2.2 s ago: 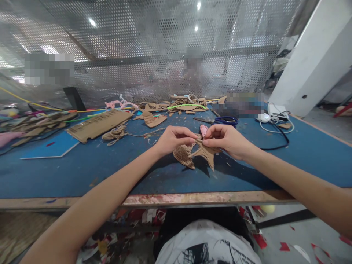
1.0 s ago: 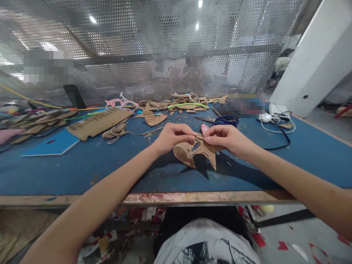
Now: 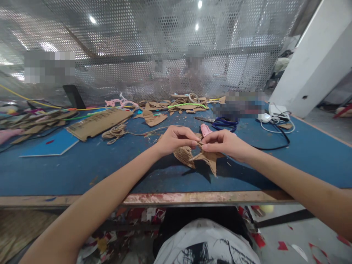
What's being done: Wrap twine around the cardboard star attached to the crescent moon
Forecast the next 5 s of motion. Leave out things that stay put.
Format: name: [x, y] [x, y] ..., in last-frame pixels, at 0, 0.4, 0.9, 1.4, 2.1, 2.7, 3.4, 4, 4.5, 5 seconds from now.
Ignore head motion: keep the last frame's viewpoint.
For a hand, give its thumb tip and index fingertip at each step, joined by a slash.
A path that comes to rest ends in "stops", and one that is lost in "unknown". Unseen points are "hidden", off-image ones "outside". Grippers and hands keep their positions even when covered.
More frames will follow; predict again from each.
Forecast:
cardboard star: [208, 156] [208, 158] [209, 159] [209, 159] [209, 158] [208, 156] [200, 130] [202, 135] stops
jute twine: [200, 144] [200, 145] [200, 145] [200, 144] [199, 144] [199, 143] [187, 128] [193, 130] [195, 127] [196, 127]
left hand: [200, 147]/[197, 143] [200, 147]/[198, 145] [197, 146]/[199, 143] [198, 146]/[200, 136] [199, 144]/[192, 132] [197, 143]/[188, 130] [188, 124]/[173, 120] [192, 128]/[177, 124] [196, 130]/[193, 125] [196, 131]/[193, 129]
right hand: [200, 150]/[199, 150] [200, 151]/[199, 152] [200, 153]/[200, 153] [200, 151]/[201, 150] [200, 152]/[201, 151] [199, 147]/[199, 149] [202, 141]/[205, 122] [202, 144]/[201, 123] [203, 143]/[202, 121] [205, 142]/[202, 121]

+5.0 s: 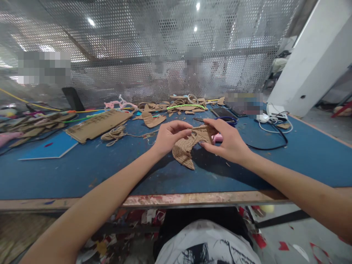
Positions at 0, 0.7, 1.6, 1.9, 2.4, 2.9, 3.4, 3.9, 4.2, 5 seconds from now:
cardboard star: [201, 136] [201, 144] [199, 133] [192, 130] [197, 137] [131, 114] [189, 135] [187, 137] [188, 137] [195, 146]
pink hot glue gun: [217, 138] [217, 138] [217, 138] [217, 138] [217, 138] [209, 136] [220, 127] [217, 133] [226, 116] [227, 116]
jute twine: [194, 128] [198, 134] [191, 128] [190, 123] [186, 130] [158, 128] [150, 133] [145, 136] [145, 135] [202, 136]
left hand: [194, 132]/[192, 130] [194, 135]/[194, 131] [199, 133]/[197, 131] [192, 128]/[192, 125] [191, 136]/[195, 134] [141, 116]/[137, 112] [185, 128]/[182, 124] [185, 130]/[183, 124] [182, 131]/[181, 121] [194, 143]/[197, 133]
right hand: [203, 143]/[201, 122] [204, 132]/[201, 134] [204, 132]/[206, 128] [202, 139]/[207, 127] [206, 132]/[206, 128] [220, 142]/[214, 137] [214, 133]/[219, 129] [215, 136]/[216, 133] [212, 128]/[219, 128] [207, 134]/[212, 124]

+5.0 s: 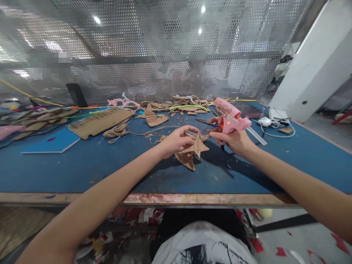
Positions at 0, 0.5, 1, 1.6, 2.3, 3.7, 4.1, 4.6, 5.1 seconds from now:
cardboard star: [197, 147] [195, 157] [192, 147] [188, 140] [188, 142] [184, 139] [182, 138] [182, 138] [191, 144]
pink hot glue gun: [231, 118] [221, 126] [230, 122] [221, 148] [219, 150] [219, 152] [219, 152] [219, 151] [221, 136]
jute twine: [205, 136] [201, 140] [202, 131] [195, 123] [196, 125] [196, 123] [194, 120] [193, 120] [198, 130]
left hand: [197, 143]/[199, 133] [208, 147]/[206, 144] [198, 136]/[197, 135] [192, 128]/[191, 128] [194, 130]/[192, 129] [192, 127]/[191, 127] [190, 125]/[188, 124] [188, 124]/[186, 124] [198, 132]/[196, 131]
right hand: [210, 135]/[214, 125] [204, 143]/[205, 131] [214, 132]/[216, 132] [220, 145]/[220, 149] [218, 145]/[221, 151] [218, 147]/[226, 155] [218, 148]/[225, 154] [218, 149]/[225, 154] [223, 139]/[226, 138]

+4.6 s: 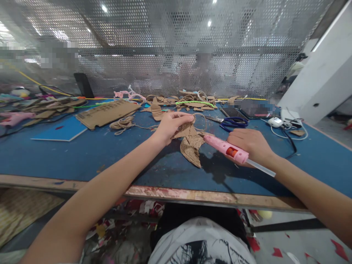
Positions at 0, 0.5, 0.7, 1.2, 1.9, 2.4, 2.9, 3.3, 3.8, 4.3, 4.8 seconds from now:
cardboard star: [189, 133] [198, 140] [200, 145] [200, 154] [199, 145] stops
pink hot glue gun: [227, 149] [228, 133] [227, 136] [221, 132] stops
jute twine: [202, 115] [207, 126] [211, 130] [213, 141] [210, 138] [209, 139] [210, 140] [210, 138] [210, 139] [209, 139] [210, 142]
left hand: [196, 119]/[193, 119] [206, 128]/[204, 126] [211, 134]/[210, 132] [215, 144]/[212, 145] [210, 134]/[207, 133] [211, 134]/[207, 132] [211, 141]/[207, 133] [208, 139]/[206, 132] [211, 141]/[207, 132] [208, 140]/[205, 130] [209, 139]/[206, 129]
right hand: [225, 146]/[232, 152] [230, 137]/[233, 136] [229, 143]/[224, 128] [215, 142]/[214, 144] [216, 142]/[212, 144] [215, 144]/[212, 147] [215, 144]/[211, 146] [217, 144]/[212, 144] [217, 144]/[211, 146] [218, 146]/[210, 146] [216, 147]/[213, 145]

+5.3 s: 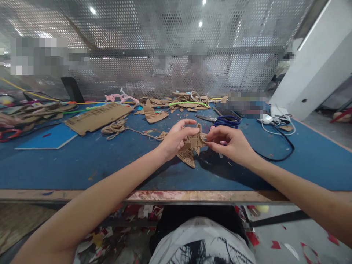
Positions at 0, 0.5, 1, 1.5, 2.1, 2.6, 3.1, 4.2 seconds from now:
cardboard star: [196, 140] [196, 135] [195, 135] [192, 133] [192, 132] [192, 133] [193, 135] [191, 132]
left hand: [201, 132]/[196, 124] [208, 142]/[197, 124] [208, 141]/[197, 124] [204, 139]/[194, 123] [203, 137]/[193, 123] [203, 138]/[193, 123] [206, 140]/[195, 126] [203, 136]/[191, 124]
right hand: [207, 144]/[208, 141] [209, 143]/[209, 137] [209, 143]/[208, 136] [213, 135]/[213, 130] [209, 140]/[209, 142] [209, 140]/[211, 143] [211, 136]/[211, 139] [209, 140]/[209, 143]

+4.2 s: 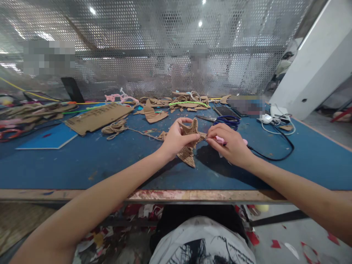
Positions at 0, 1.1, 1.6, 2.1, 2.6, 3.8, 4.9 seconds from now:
cardboard star: [191, 132] [202, 149] [199, 155] [197, 152] [199, 131] [194, 130] [195, 130]
jute twine: [203, 136] [209, 146] [206, 161] [208, 159] [206, 145] stops
left hand: [203, 136]/[191, 123] [208, 155]/[208, 137] [204, 165]/[212, 145] [207, 153]/[208, 138] [206, 134]/[201, 128] [207, 138]/[196, 125] [207, 139]/[196, 126]
right hand: [208, 140]/[208, 143] [208, 145]/[203, 137] [209, 156]/[205, 152] [208, 152]/[205, 147] [213, 137]/[212, 131] [210, 139]/[208, 133] [212, 138]/[209, 137]

